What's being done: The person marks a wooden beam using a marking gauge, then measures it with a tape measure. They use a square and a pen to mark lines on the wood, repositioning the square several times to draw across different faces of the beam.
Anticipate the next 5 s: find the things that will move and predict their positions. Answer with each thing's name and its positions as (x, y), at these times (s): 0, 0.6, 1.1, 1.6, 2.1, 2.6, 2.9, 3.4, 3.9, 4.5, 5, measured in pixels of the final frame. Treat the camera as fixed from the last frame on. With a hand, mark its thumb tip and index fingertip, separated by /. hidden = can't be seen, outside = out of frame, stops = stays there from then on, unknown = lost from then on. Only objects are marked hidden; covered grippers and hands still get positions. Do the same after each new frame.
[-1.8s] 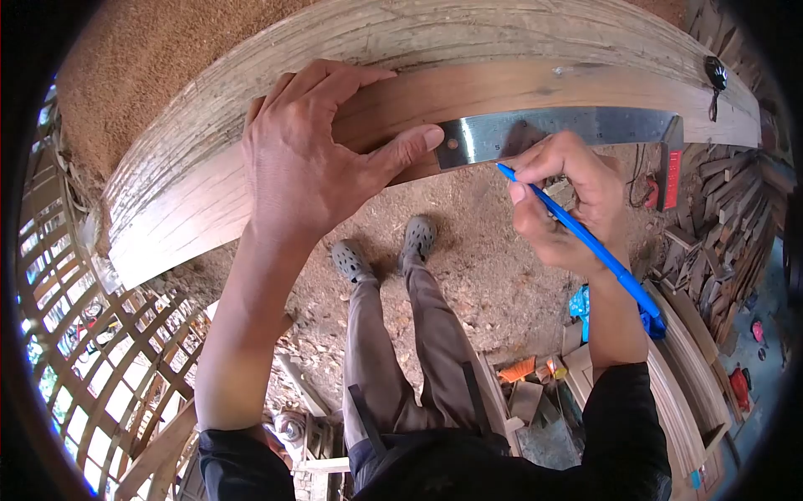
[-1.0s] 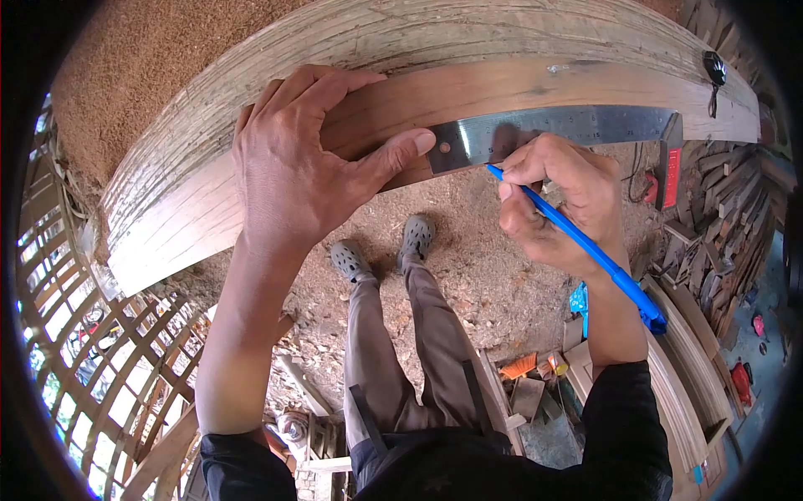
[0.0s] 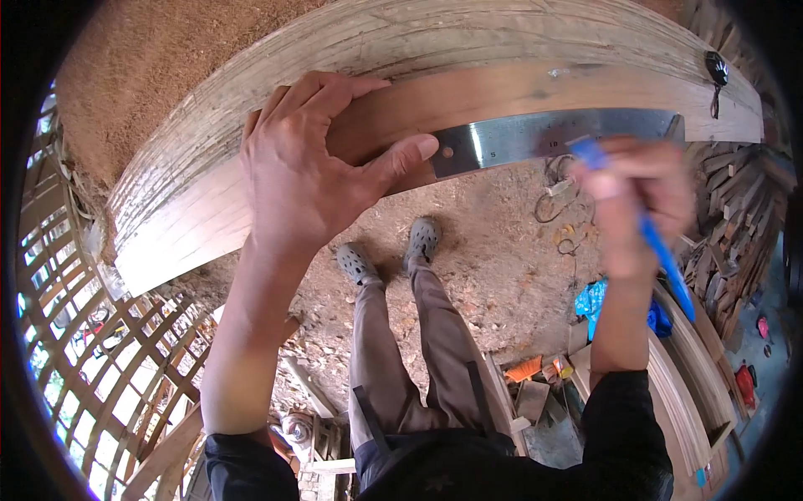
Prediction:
metal try square with red handle: (585, 125) (609, 139) (607, 391) (464, 284) (476, 188) (465, 174) (464, 174) (459, 169) (459, 171) (457, 168) (455, 165)
blue pen: (646, 227) (702, 269) (538, 474) (443, 418) (486, 384) (538, 325) (511, 261) (496, 230) stops
left hand: (422, 151)/(370, 91) (425, 149)/(376, 89) (519, 440)/(543, 357) (446, 324)/(452, 283) (456, 218)/(471, 170) (449, 195)/(470, 148) (450, 196)/(470, 154) (447, 191)/(464, 151) (445, 195)/(463, 154) (441, 193)/(458, 153) (438, 191)/(454, 151)
right hand: (611, 177)/(615, 160) (694, 208)/(687, 188) (572, 433)/(584, 438) (430, 383)/(454, 377) (483, 346)/(501, 339) (564, 292)/(549, 253) (529, 232)/(515, 209) (501, 204)/(490, 191) stops

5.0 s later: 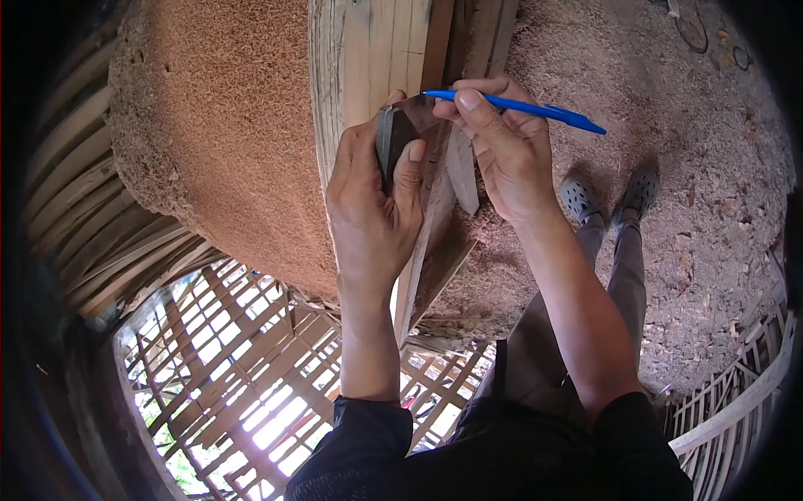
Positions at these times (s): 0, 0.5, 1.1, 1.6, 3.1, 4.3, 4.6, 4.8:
metal try square with red handle: (408, 116) (407, 117) (408, 118) (408, 160) stops
blue pen: (517, 106) (516, 112) (532, 119) (591, 163) (502, 157) (503, 152) stops
left hand: (418, 144)/(397, 112) (417, 142)/(396, 111) (417, 142)/(396, 112) (411, 185)/(396, 149) stops
right hand: (468, 96)/(459, 89) (467, 100)/(458, 91) (467, 104)/(464, 94) (550, 136)/(547, 132) (467, 147)/(461, 137) stops

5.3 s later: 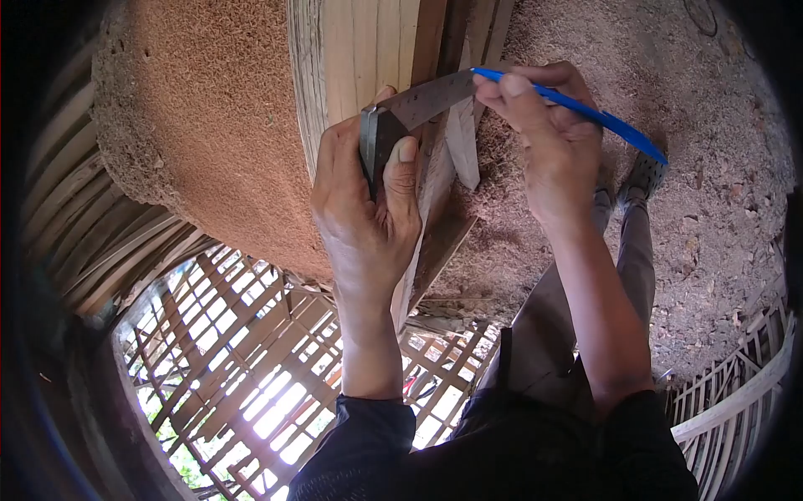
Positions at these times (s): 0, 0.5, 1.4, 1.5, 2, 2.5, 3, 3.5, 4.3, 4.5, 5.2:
metal try square with red handle: (399, 114) (399, 120) (398, 124) (399, 124) (398, 126) (396, 124) (396, 124) (399, 122) (637, 349) (662, 421) outside
blue pen: (577, 106) (562, 128) (531, 123) (529, 123) (529, 122) (526, 119) (528, 117) (592, 118) (686, 358) (697, 377) hidden
left hand: (408, 144)/(386, 113) (405, 149)/(386, 113) (409, 149)/(387, 116) (409, 148)/(386, 113) (408, 152)/(389, 113) (407, 149)/(388, 112) (407, 150)/(388, 113) (405, 149)/(388, 115) (613, 373)/(634, 353) (650, 436)/(667, 420) outside/(672, 500)
right hand: (504, 85)/(503, 78) (500, 106)/(501, 97) (470, 110)/(468, 95) (468, 111)/(465, 95) (463, 113)/(462, 97) (463, 110)/(461, 92) (462, 112)/(456, 94) (521, 98)/(521, 89) (682, 353)/(682, 339) (710, 369)/(707, 360) unknown

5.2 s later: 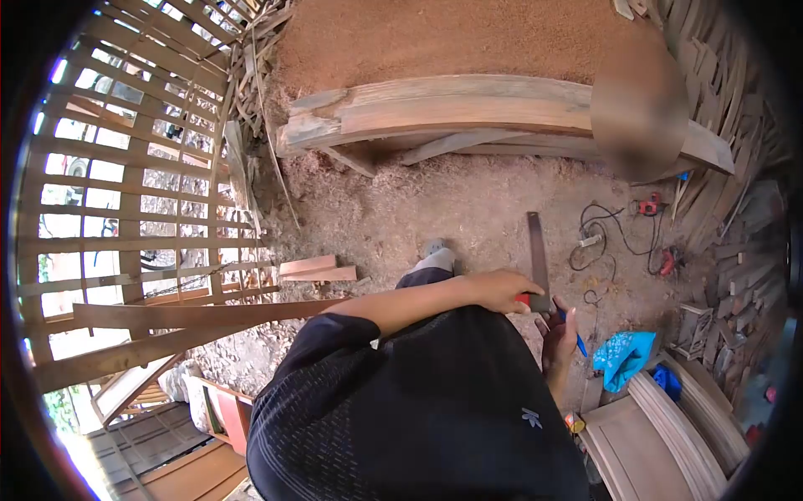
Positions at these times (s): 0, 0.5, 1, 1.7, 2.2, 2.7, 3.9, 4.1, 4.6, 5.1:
metal try square with red handle: (540, 276) (609, 221) (520, 175) (442, 124) stops
blue pen: (576, 336) (633, 277) (576, 128) (462, 116) (461, 111) (461, 110) (447, 106) (447, 106) (446, 106) (404, 128)
left hand: (527, 311)/(542, 290) (585, 262)/(608, 227) (531, 168)/(492, 166) (474, 117)/(443, 129) (469, 115)/(443, 128) stops
right hand: (573, 309)/(555, 298) (614, 247)/(615, 236) (551, 142)/(539, 130) (449, 123)/(445, 118) (447, 120)/(447, 115) (445, 120)/(446, 114) (440, 122)/(433, 116) (440, 121)/(433, 116) (438, 121)/(433, 116) (418, 137)/(415, 135)

